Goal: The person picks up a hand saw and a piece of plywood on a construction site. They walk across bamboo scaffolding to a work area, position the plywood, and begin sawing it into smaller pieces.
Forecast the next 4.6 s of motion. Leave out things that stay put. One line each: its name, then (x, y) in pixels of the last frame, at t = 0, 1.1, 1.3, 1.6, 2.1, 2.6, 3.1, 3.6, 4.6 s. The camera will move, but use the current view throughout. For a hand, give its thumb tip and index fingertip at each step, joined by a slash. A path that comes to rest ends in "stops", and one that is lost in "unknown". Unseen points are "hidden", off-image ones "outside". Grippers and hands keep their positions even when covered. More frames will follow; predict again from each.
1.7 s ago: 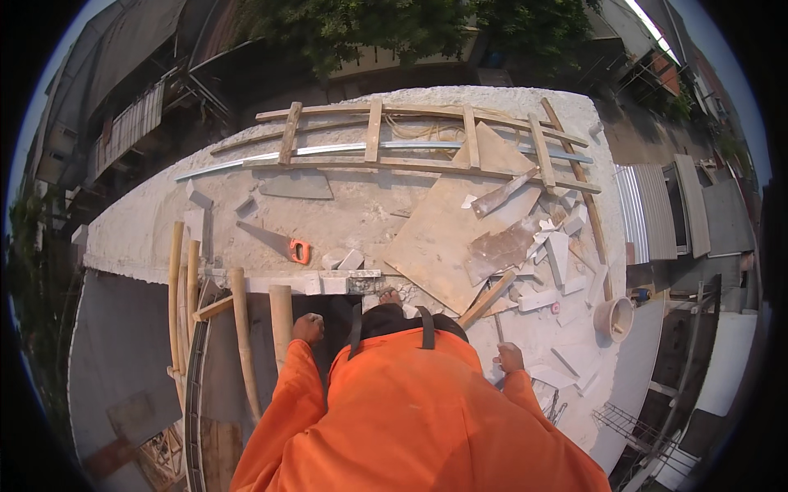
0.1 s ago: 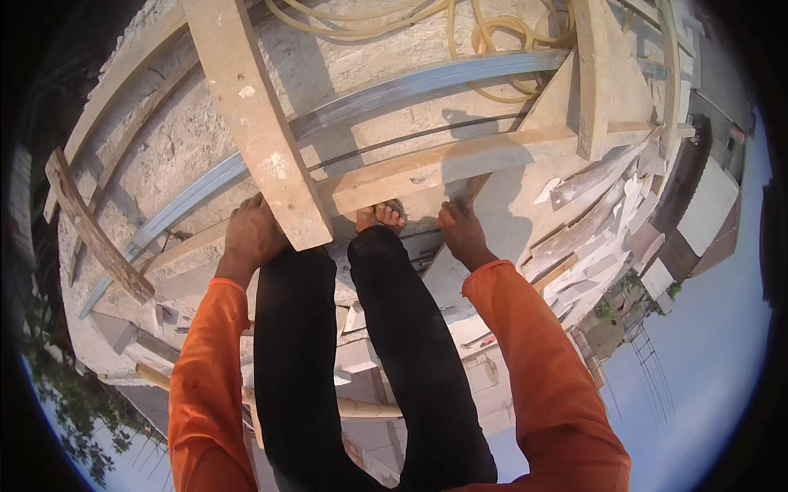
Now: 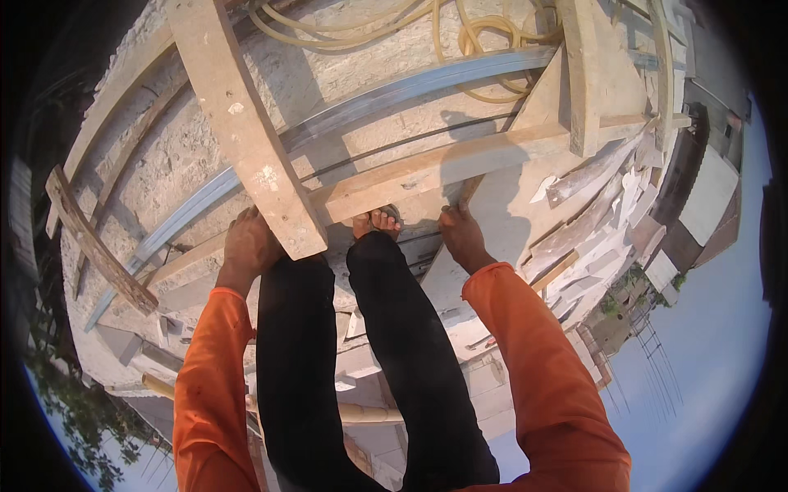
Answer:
cement-stained plywood sheet: (539, 178) (586, 285) (588, 305) (590, 335) (541, 356) (531, 345) (558, 372) (514, 378) (466, 429)
wooden ladder: (400, 89) (412, 62) (412, 65) (403, 80) (386, 76) (128, 242) stops
left hand: (281, 248)/(270, 225) (180, 309)/(191, 262) (189, 303)/(199, 255) (211, 300)/(215, 261) (262, 272)/(250, 245) (233, 402)/(219, 366) (293, 448)/(271, 395) (477, 473)/(476, 417) (539, 413)/(538, 398)
right hand: (442, 238)/(441, 233) (546, 427)/(546, 430) (552, 444)/(554, 448) (568, 463)/(569, 467) (526, 471)/(526, 474) (450, 456)/(446, 454) (470, 433)/(484, 428) (460, 410)/(456, 405) outside/(416, 485)

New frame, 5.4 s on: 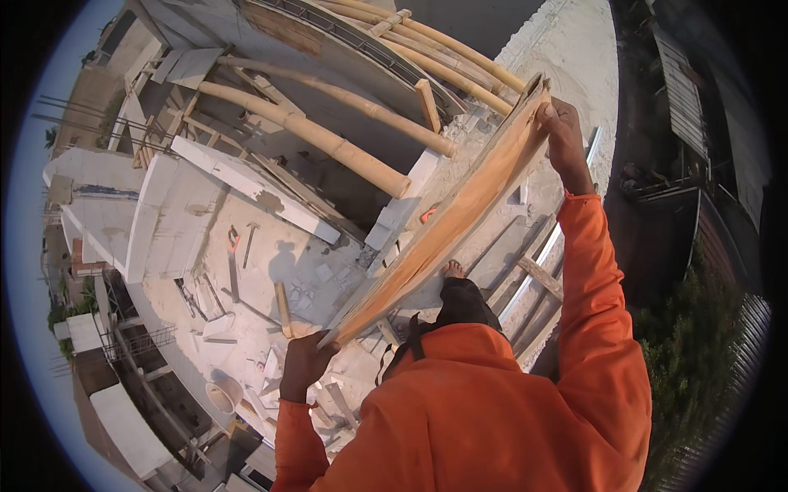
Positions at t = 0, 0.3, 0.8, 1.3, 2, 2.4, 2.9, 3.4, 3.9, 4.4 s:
cement-stained plywood sheet: (449, 221) (612, 185) (617, 162) (599, 172) (613, 225) (612, 204) (621, 130) (624, 121) (651, 174) (647, 128)
hand saw with orange handle: (431, 213) (431, 213) (431, 213) (431, 213) (431, 213) (468, 169) (448, 82) (364, 176) (409, 28) outside
left hand: (336, 346)/(332, 333) (448, 251)/(443, 232) (365, 291)/(364, 287) (398, 258)/(398, 255) (443, 241)/(440, 236) (449, 242)/(448, 240) (413, 262)/(406, 263) (406, 277)/(394, 285) (383, 225)/(377, 229) (387, 55)/(381, 51)

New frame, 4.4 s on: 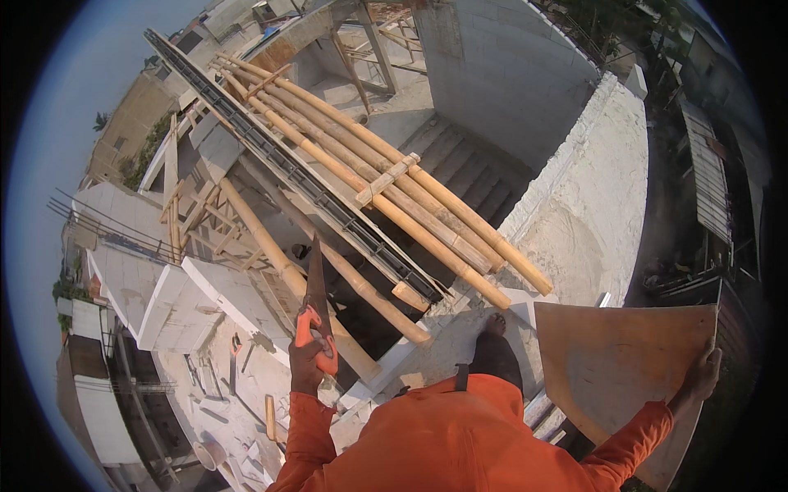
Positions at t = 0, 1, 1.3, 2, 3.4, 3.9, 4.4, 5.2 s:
cement-stained plywood sheet: (622, 375) (610, 180) (603, 186) (603, 183) (559, 163) (566, 165) (589, 170) (593, 165)
hand saw with orange handle: (316, 301) (312, 239) (320, 262) (337, 297) (449, 399) (387, 409) (324, 356) (315, 307)
left hand: (319, 346)/(318, 333) (343, 266)/(338, 268) (353, 283)/(348, 286) (377, 313)/(373, 317) (474, 387)/(470, 392) (406, 394)/(408, 397) (334, 359)/(331, 362) (334, 305)/(329, 304)
right hand: (714, 342)/(711, 353) (682, 151)/(684, 163) (669, 142)/(671, 157) (656, 121)/(660, 130) (573, 49)/(580, 50) (581, 59)/(587, 60) (625, 96)/(633, 96) (626, 100)/(635, 98)

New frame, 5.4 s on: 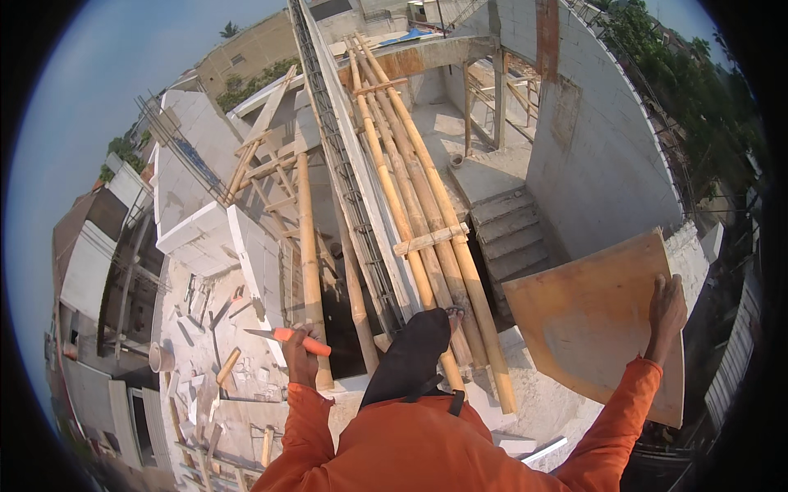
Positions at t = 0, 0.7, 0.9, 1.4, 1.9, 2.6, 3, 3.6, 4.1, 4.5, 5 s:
cement-stained plywood sheet: (596, 330) (596, 289) (594, 275) (577, 256) (567, 242) (522, 109) (465, 43) (434, 26) (414, 16) (407, 9) (389, 1)
hand saw with orange handle: (281, 336) (299, 285) (314, 267) (323, 213) (267, 162) (271, 73) (268, 62) (265, 55) (268, 61) (267, 22) outside
left hand: (303, 332)/(301, 330) (324, 290)/(323, 288) (338, 276)/(337, 275) (351, 220)/(347, 219) (318, 174)/(312, 174) (308, 85)/(303, 86) (303, 69)/(301, 69) (308, 54)/(303, 56) (311, 62)/(305, 62) (293, 31)/(291, 31) outside
right hand: (661, 279)/(670, 286) (654, 235)/(668, 247) (643, 218)/(658, 231) (632, 201)/(643, 202) (608, 209)/(617, 220) (566, 72)/(578, 80) (493, 8)/(505, 11) outside outside outside outside

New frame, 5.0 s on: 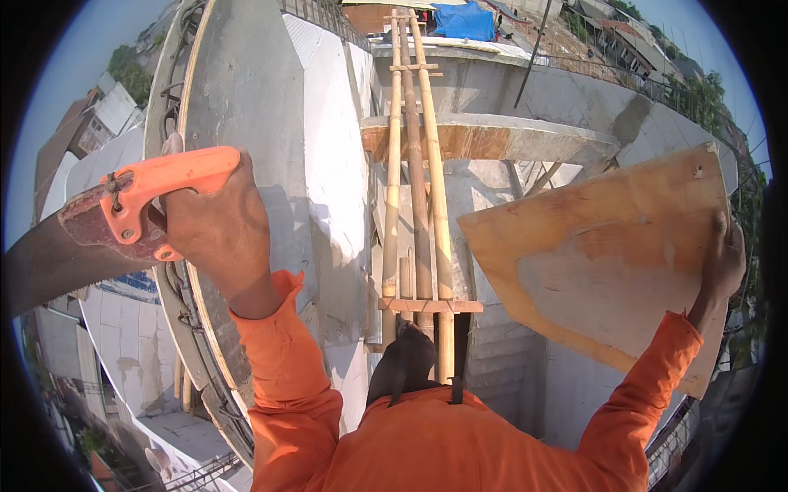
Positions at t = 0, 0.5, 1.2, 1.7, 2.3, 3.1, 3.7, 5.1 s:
cement-stained plywood sheet: (603, 264) (573, 153) (454, 13) (391, 1) outside outside (289, 7) (273, 11)
hand saw with orange handle: (74, 246) (131, 32) (117, 69) outside (364, 22) outside outside (335, 105)
left hand: (234, 169)/(209, 168) (228, 23)/(208, 35) (150, 71)/(130, 94) (169, 52)/(157, 61) (333, 36)/(322, 39) (325, 8)/(325, 8) outside (307, 83)/(310, 86)
right hand: (720, 213)/(729, 218) (658, 82)/(672, 97) outside outside outside outside (335, 45)/(324, 62) outside

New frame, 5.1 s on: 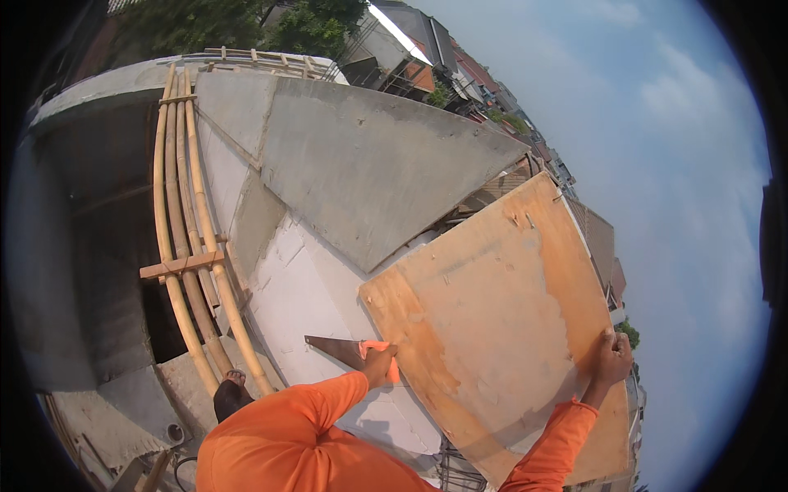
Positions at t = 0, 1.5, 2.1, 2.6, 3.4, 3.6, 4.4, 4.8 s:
cement-stained plywood sheet: (499, 332) (507, 343) (514, 354) (480, 344) (499, 314) stops
hand saw with orange handle: (350, 353) (335, 328) (343, 252) (300, 325) (343, 337) (344, 338) (351, 334) (351, 336)
left hand: (395, 348)/(391, 353) (384, 333)/(381, 337) (417, 293)/(404, 291) (362, 346)/(356, 349) (390, 349)/(385, 349) (388, 349)/(385, 351) stops
right hand: (608, 327)/(610, 343) (615, 392)/(605, 404) (583, 423)/(572, 420) (583, 382)/(575, 399) (597, 319)/(601, 333) (598, 315)/(603, 328) (589, 313)/(604, 320) (585, 313)/(601, 320)

